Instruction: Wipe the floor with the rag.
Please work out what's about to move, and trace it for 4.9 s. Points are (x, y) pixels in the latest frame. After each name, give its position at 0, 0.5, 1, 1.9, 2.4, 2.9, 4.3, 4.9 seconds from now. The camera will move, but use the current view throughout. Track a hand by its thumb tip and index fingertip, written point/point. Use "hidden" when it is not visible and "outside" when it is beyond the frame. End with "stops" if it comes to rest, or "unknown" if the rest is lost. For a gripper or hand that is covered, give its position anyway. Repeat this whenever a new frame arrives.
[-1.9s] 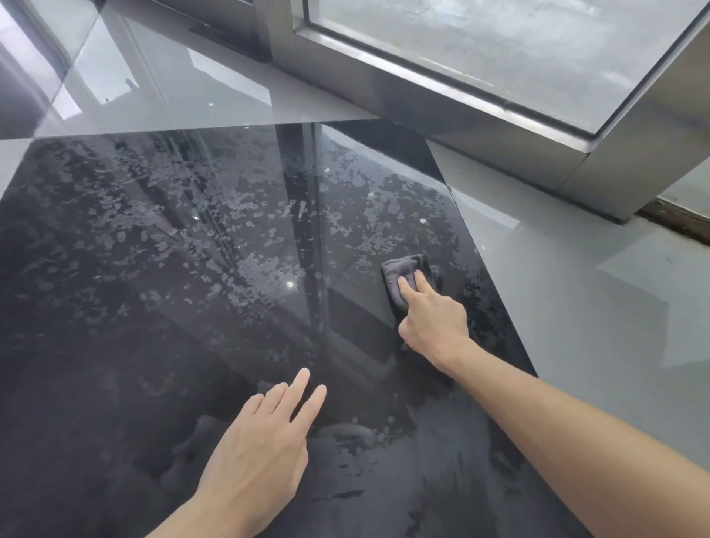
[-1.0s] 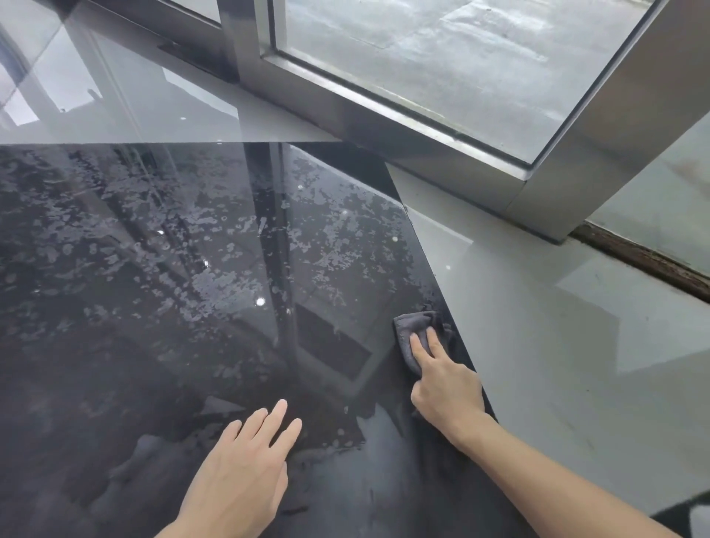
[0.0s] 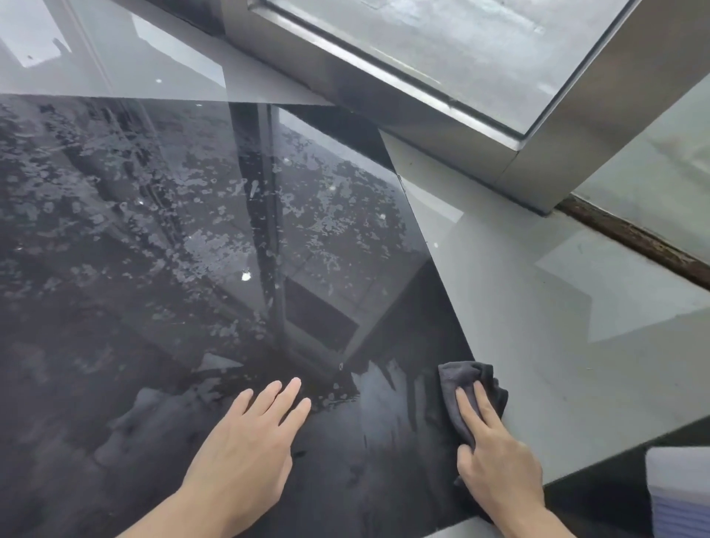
dark gray rag: (470, 395) (477, 427) (474, 406) (442, 484) (410, 473) (453, 420) (370, 387) (278, 465)
left hand: (268, 488)/(291, 425) (332, 431)/(358, 393) (343, 430)/(354, 385) (261, 510)/(262, 464) (262, 512)/(304, 464) (227, 528)/(210, 488) (150, 509)/(155, 446) (149, 510)/(152, 451)
right hand: (465, 444)/(459, 382) (468, 469)/(465, 408) (470, 452)/(461, 390) outside/(432, 464) (422, 535)/(402, 460) (449, 468)/(439, 403) (369, 432)/(359, 372) (295, 528)/(266, 455)

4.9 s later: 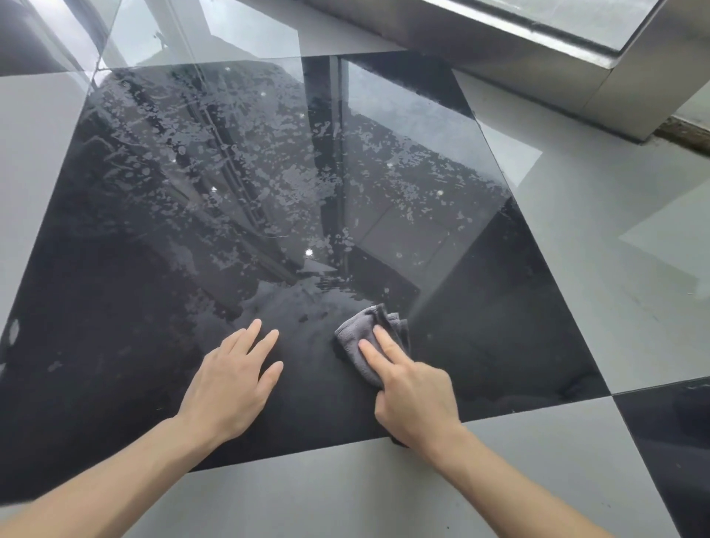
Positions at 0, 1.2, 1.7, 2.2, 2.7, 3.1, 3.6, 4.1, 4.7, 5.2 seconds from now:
dark gray rag: (372, 343) (307, 325) (339, 250) (261, 331) (242, 337) (270, 260) (221, 303) (194, 397) (183, 298) (175, 440)
left hand: (278, 358)/(275, 322) (165, 359)/(159, 331) (148, 368)/(140, 338) (151, 373)/(138, 346) (141, 375)/(143, 351) (90, 417)/(90, 390) (84, 423)/(85, 398) (75, 422)/(83, 398) (73, 431)/(76, 400) (93, 447)/(82, 415)
right hand: (387, 390)/(362, 335) (322, 380)/(292, 330) (346, 283)/(329, 244) (287, 402)/(255, 355) (275, 397)/(240, 359) (283, 283)/(257, 251) (229, 344)/(206, 298) (221, 491)/(192, 433) (194, 334)/(168, 296) (218, 517)/(176, 480)

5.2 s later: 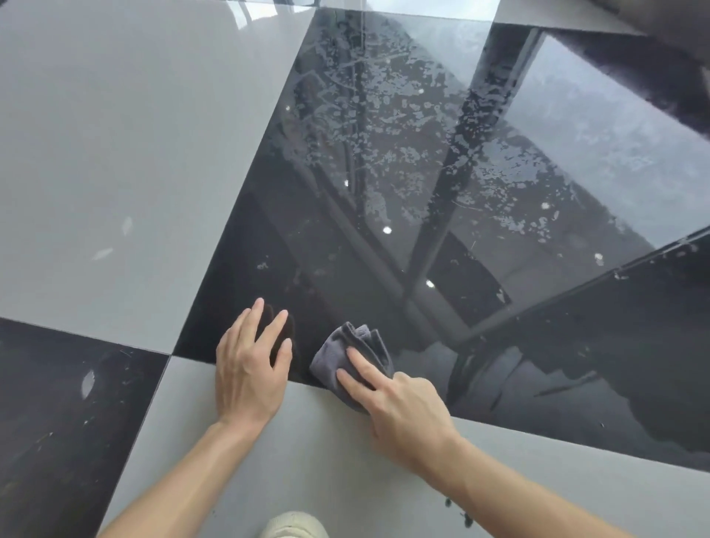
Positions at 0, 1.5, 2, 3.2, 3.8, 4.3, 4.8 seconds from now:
dark gray rag: (352, 364) (462, 380) (516, 401) (472, 339) (583, 364) outside outside
left hand: (284, 344)/(281, 315) (341, 368)/(344, 340) (350, 353)/(349, 325) (372, 368)/(381, 338) (386, 367)/(385, 341) (421, 372)/(426, 345) (470, 394)/(475, 373)
right hand: (383, 445)/(348, 398) (506, 448)/(457, 405) (566, 492)/(513, 428) (482, 383)/(461, 331) (586, 418)/(569, 351) outside outside

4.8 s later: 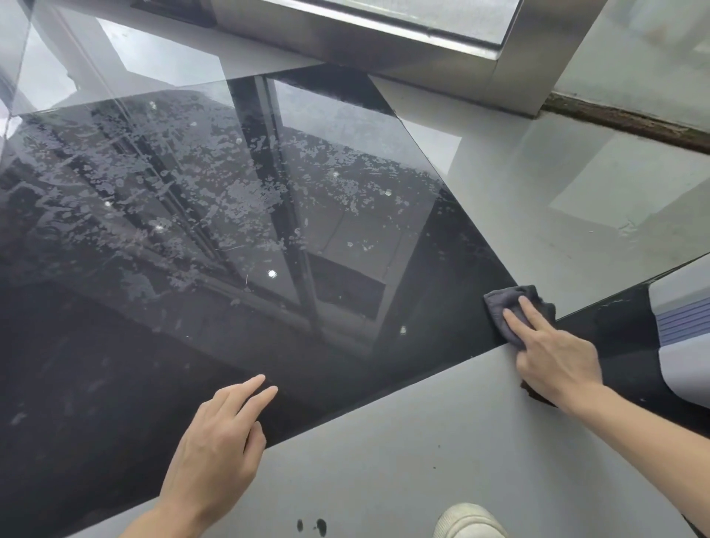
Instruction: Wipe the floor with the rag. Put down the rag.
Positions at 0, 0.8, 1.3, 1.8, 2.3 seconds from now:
dark gray rag: (519, 317) (300, 337) (264, 333) (446, 275) outside
left hand: (254, 424)/(272, 396) (289, 307)/(305, 315) (248, 301)/(254, 288) (425, 311)/(406, 315) (694, 391)/(690, 385)
right hand: (528, 352)/(506, 310) (313, 383)/(293, 308) (267, 324)/(273, 307) (467, 265)/(477, 245) outside

